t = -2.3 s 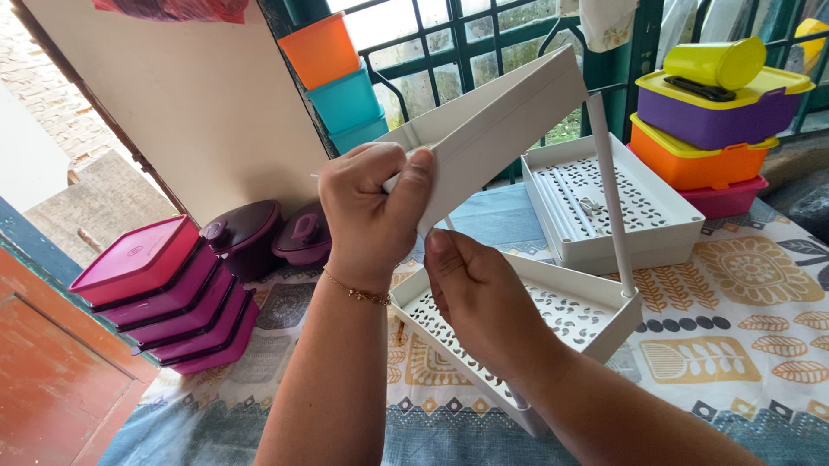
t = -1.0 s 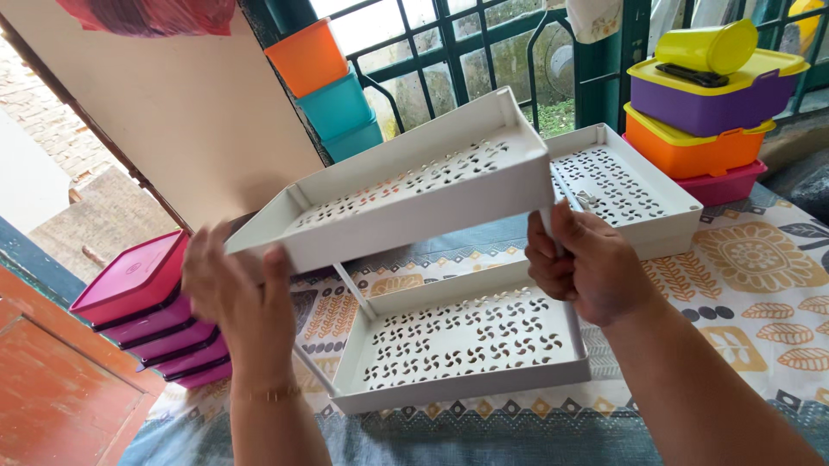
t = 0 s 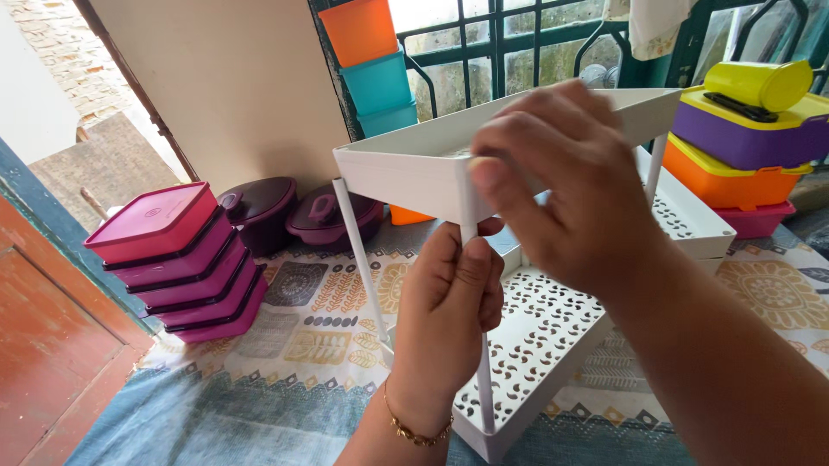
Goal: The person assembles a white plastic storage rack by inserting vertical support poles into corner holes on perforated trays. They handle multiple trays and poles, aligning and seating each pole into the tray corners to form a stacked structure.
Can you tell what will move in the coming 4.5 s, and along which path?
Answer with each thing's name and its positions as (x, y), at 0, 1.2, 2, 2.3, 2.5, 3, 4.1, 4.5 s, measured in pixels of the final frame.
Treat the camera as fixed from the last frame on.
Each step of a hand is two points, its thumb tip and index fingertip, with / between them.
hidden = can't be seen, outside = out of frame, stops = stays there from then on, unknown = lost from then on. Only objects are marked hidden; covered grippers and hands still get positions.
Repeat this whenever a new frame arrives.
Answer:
white perforated tray: (499, 149) (431, 184) (497, 159) (545, 208) (581, 228) (577, 219) (507, 206) (497, 202)
white perforated base tray: (531, 337) (478, 348) (318, 298) (317, 286) (333, 272) (313, 282) (323, 264) (315, 275)
white support pole: (655, 168) (606, 259) (554, 336) (463, 393) (459, 402) (454, 428) (469, 400) (459, 403)
white support pole: hidden (508, 237) (468, 270) (461, 295) (454, 307) (445, 317) (435, 292) (425, 301)
white support pole: (363, 265) hidden hidden (393, 118) (435, 121) (367, 137) (333, 132) (321, 131)
white support pole: (479, 330) (372, 349) (303, 155) (367, 154) (456, 142) (410, 158) (417, 149) (389, 144)
left hand: (482, 242)/(502, 241) (375, 299)/(390, 283) (539, 359)/(525, 310) (554, 382)/(538, 380) (553, 393)/(538, 395) (560, 390)/(557, 392) (534, 335)/(524, 338) (532, 341)/(521, 338)
right hand: (480, 158)/(489, 158) (535, 160)/(547, 138) (554, 249)/(569, 249) (567, 298)/(570, 294) (590, 317)/(584, 306) (553, 330)/(613, 296) (515, 264)/(546, 256) (509, 265)/(543, 253)

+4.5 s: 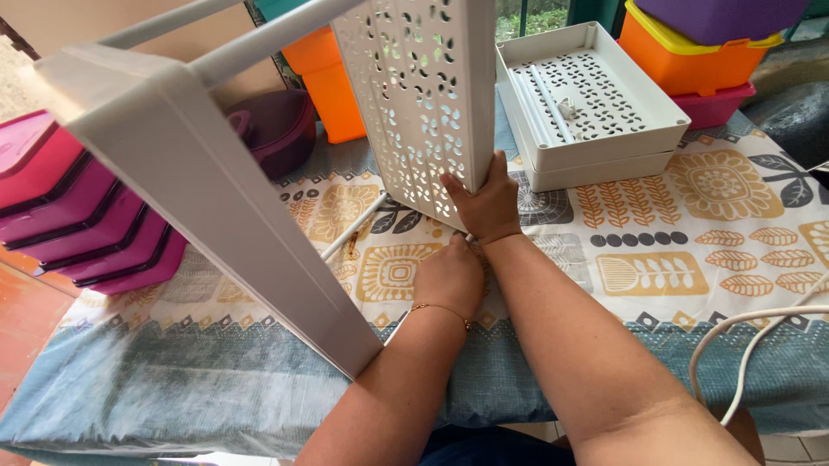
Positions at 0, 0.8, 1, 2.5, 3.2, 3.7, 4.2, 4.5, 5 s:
white perforated tray: (421, 104) outside (120, 53) outside outside (346, 166) (380, 169) (391, 151) (391, 151)
white perforated base tray: (214, 214) (179, 324) (242, 360) (259, 363) (286, 335) (309, 335) (318, 315) (345, 299) (392, 289)
white support pole: (399, 326) (457, 191) (412, 257) (477, 215) (384, 292) (441, 326) (477, 252) (524, 221) (590, 227)
white support pole: (352, 228) (448, 242) (488, 247) hidden (439, 169) (451, 189) (448, 150) (462, 140) (503, 133)
white support pole: (168, 22) (185, 121) (246, 193) (197, 166) (193, 189) (186, 201) (172, 198) (194, 199) (244, 193)
white support pole: (272, 36) outside (41, 200) outside (61, 300) (63, 322) (62, 333) (111, 327) (181, 314)
left hand: (470, 257)/(462, 255) (462, 214)/(445, 231) (437, 175)/(448, 212) (494, 241)/(485, 258) (388, 302)/(420, 311) (447, 350)/(460, 343) (489, 272)/(495, 270) (538, 240)/(540, 237) (596, 253)/(585, 228)
right hand: (441, 178)/(478, 160) (480, 19)/(485, 120) outside/(447, 69) outside outside (461, 142)/(468, 149) (468, 197)/(464, 183) (519, 103)/(518, 96) (589, 218)/(575, 206)

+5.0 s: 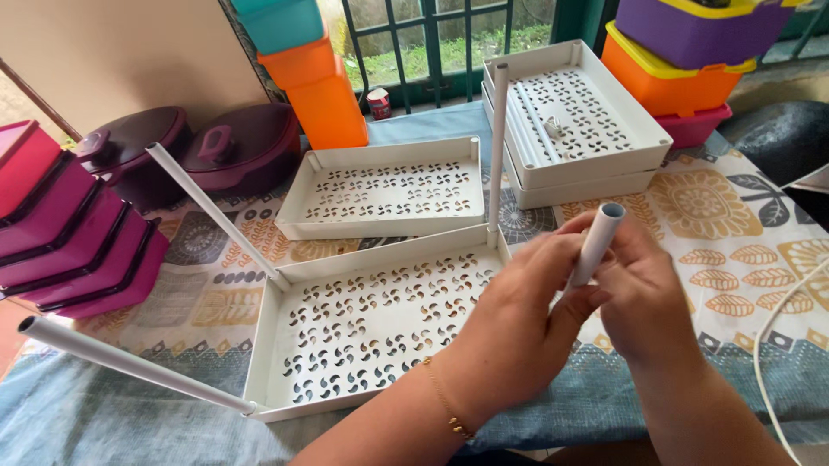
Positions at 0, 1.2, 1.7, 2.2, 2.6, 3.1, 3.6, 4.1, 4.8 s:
white perforated base tray: (382, 324) (406, 303) (411, 282) (408, 274) stops
white support pole: (589, 256) (606, 182) (578, 150) (577, 164) (586, 157) (590, 163) (594, 164) (594, 161) (600, 157)
white support pole: (497, 153) (483, 113) (473, 102) (474, 98) (479, 98) stops
white support pole: (216, 215) (236, 240) (225, 205) (231, 195) (231, 196) (235, 183) stops
white support pole: (136, 366) hidden (236, 339) (230, 319) (233, 328) (250, 321) stops
left hand: (601, 289)/(589, 262) (504, 336)/(512, 291) (488, 318)/(503, 277) (485, 317)/(494, 271) (486, 314)/(506, 269) stops
right hand: (586, 243)/(571, 230) (581, 237)/(580, 218) (558, 209)/(556, 196) (562, 205)/(556, 202) (578, 202)/(565, 204) (566, 221)/(559, 215) (564, 231)/(560, 222) (558, 240)/(559, 228) (555, 250)/(557, 237)

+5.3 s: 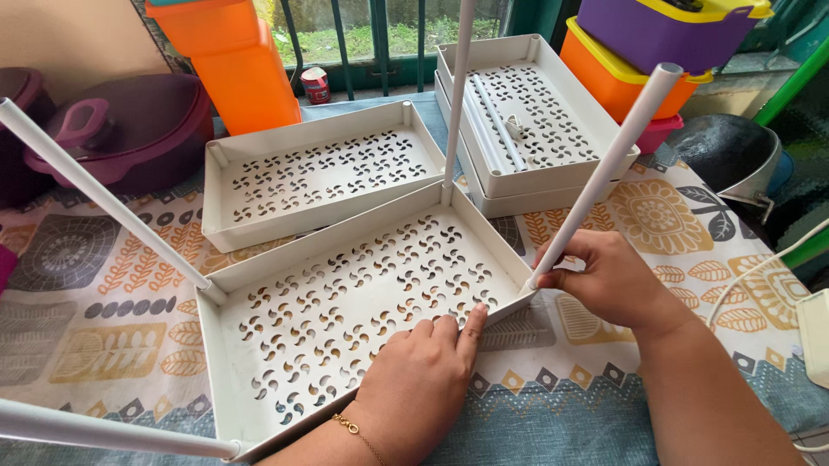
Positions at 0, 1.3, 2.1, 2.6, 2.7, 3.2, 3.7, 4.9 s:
white perforated base tray: (358, 313) (383, 320) (388, 324) (388, 322) (387, 322) (389, 326) stops
white support pole: (601, 175) (500, 206) (408, 243) (413, 364) stops
white support pole: (457, 93) (512, 108) (523, 124) (530, 117) (530, 118) (558, 128) (558, 128) (560, 119)
white support pole: (101, 193) (145, 173) (171, 179) (173, 168) stops
white support pole: (114, 432) (89, 411) (87, 391) (97, 409) stops
left hand: (454, 361)/(478, 308) (466, 390)/(470, 372) (479, 392)/(476, 378) (478, 394)/(475, 380) (478, 391)/(472, 382) (477, 407)/(466, 402) (475, 409)/(468, 405) (472, 412)/(464, 406)
right hand: (539, 282)/(535, 265) (577, 223)/(569, 214) (522, 252)/(509, 244) (542, 150)/(549, 130) (518, 184)/(534, 169) (506, 212)/(514, 205) (512, 224)/(519, 207) (512, 211)/(506, 198)

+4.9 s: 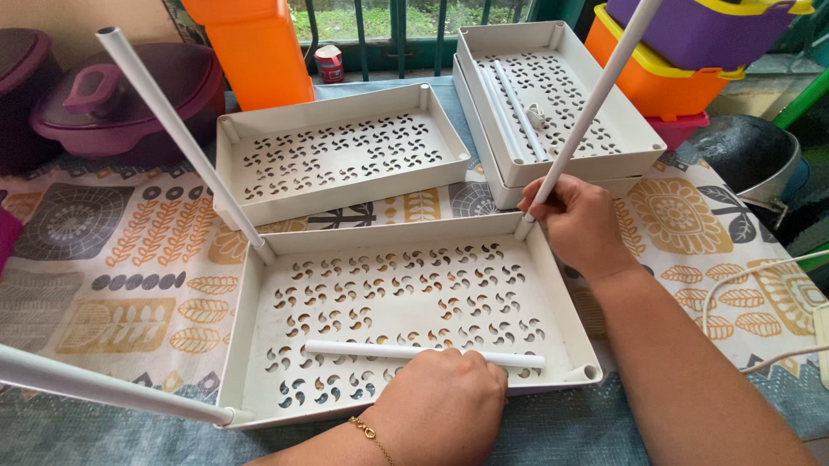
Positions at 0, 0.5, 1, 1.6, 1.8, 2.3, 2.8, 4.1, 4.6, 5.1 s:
white perforated base tray: (404, 318) (405, 318) (406, 319) (406, 322) (406, 320) (406, 321) (405, 323) (412, 351) stops
white support pole: (589, 110) (588, 112) (591, 116) (591, 115) (595, 119) (597, 118) (635, 114) (389, 463) stops
white support pole: (110, 390) (110, 390) (110, 390) (110, 390) (110, 390) (110, 390) (110, 390) (103, 346) (122, 319) (204, 326)
left hand: (484, 407)/(476, 400) (486, 406)/(477, 399) (485, 404)/(477, 401) (491, 413)/(478, 404) (487, 412)/(476, 404) (492, 414)/(478, 407) (491, 415)/(478, 406) (192, 441)/(210, 388) (217, 418)/(222, 409) (253, 433)/(261, 406)
right hand: (532, 205)/(527, 191) (534, 215)/(535, 201) (535, 212)/(527, 198) (529, 224)/(537, 183) (528, 221)/(538, 207) (535, 213)/(533, 191) (585, 197)/(566, 167) unknown

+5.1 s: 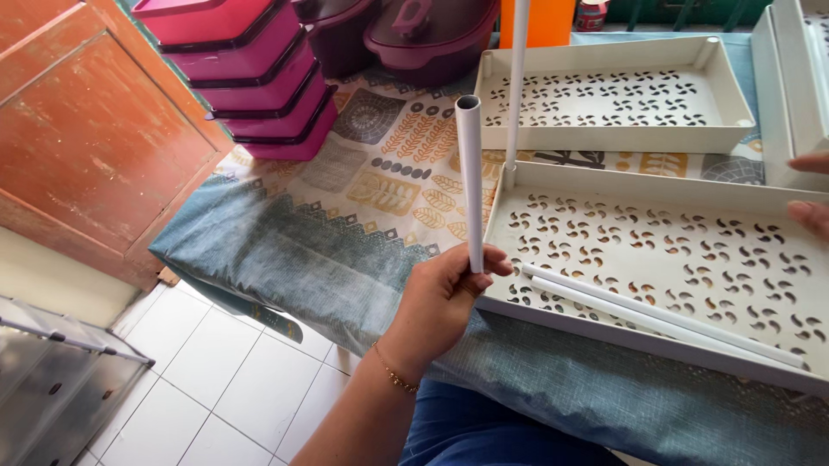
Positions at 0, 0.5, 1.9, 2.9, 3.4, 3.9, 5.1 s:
white perforated base tray: (654, 265) (683, 255) (684, 251) (697, 259) (701, 259) (703, 255) (685, 250)
white support pole: (471, 192) (483, 190) (502, 190) (494, 201) (492, 198) (501, 204) (499, 200)
left hand: (488, 277)/(500, 260) (498, 303)/(501, 257) (500, 300)/(499, 281) (497, 302)/(495, 283) (498, 301)/(497, 286) (501, 305)/(499, 291) (501, 300)/(503, 279)
right hand: (775, 214)/(786, 184) (485, 218)/(470, 186) (514, 185)/(480, 207) (507, 209)/(479, 234) (519, 192)/(480, 214) (519, 173)/(498, 215) (515, 203)/(477, 211)

